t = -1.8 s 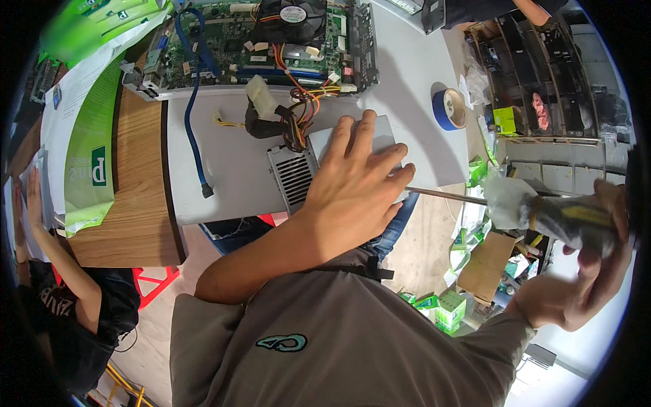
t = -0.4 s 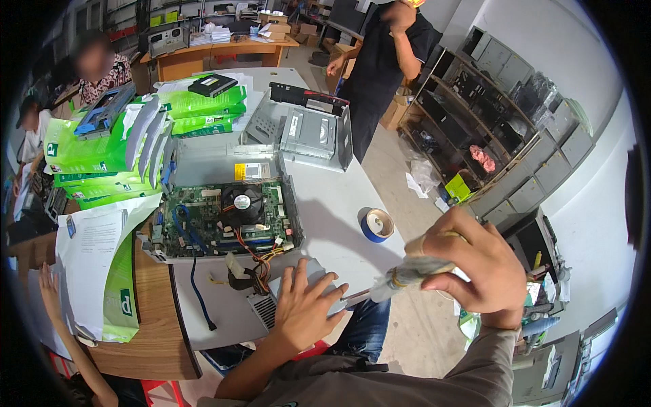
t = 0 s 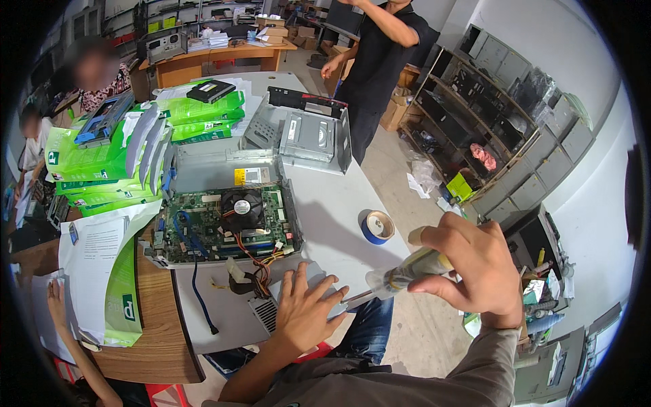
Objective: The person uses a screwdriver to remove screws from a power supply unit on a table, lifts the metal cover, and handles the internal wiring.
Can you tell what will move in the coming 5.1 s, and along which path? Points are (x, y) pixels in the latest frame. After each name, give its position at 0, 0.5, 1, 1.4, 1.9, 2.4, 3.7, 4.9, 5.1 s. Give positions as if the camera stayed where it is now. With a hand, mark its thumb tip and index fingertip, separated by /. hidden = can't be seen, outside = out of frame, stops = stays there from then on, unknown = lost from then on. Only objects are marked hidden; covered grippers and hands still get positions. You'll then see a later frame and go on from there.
yellow and gray screwdriver wrapped in plastic: (402, 276) (407, 285) (410, 278) (396, 283) (397, 284) (418, 279) (380, 284) (406, 274) (410, 261)
right hand: (419, 286)/(418, 244) (424, 297)/(417, 251) (431, 289)/(419, 256) (419, 327)/(420, 234) (428, 325)/(427, 243) (471, 313)/(463, 215) (392, 312)/(423, 239) (411, 307)/(390, 220) (385, 285)/(403, 226)

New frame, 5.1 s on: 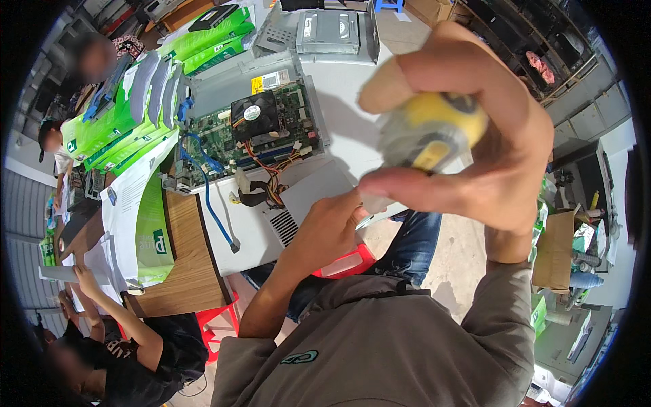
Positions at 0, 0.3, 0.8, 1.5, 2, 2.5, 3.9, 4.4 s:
yellow and gray screwdriver wrapped in plastic: (415, 153) (425, 168) (434, 144) (430, 198) (425, 172) (408, 140) (488, 191) (426, 162)
left hand: (362, 217)/(359, 197) (370, 231)/(355, 180) (362, 227)/(362, 194) (363, 209)/(379, 199) (374, 214)/(377, 205) (360, 218)/(367, 203) (340, 209)/(360, 196) (371, 212)/(375, 198)
right hand: (382, 192)/(385, 85) (419, 211)/(421, 84) (365, 194)/(402, 78) (486, 233)/(432, 179) (451, 95)/(407, 135) (461, 165)/(404, 117) (584, 158)/(564, 191) (547, 119)/(478, 71)

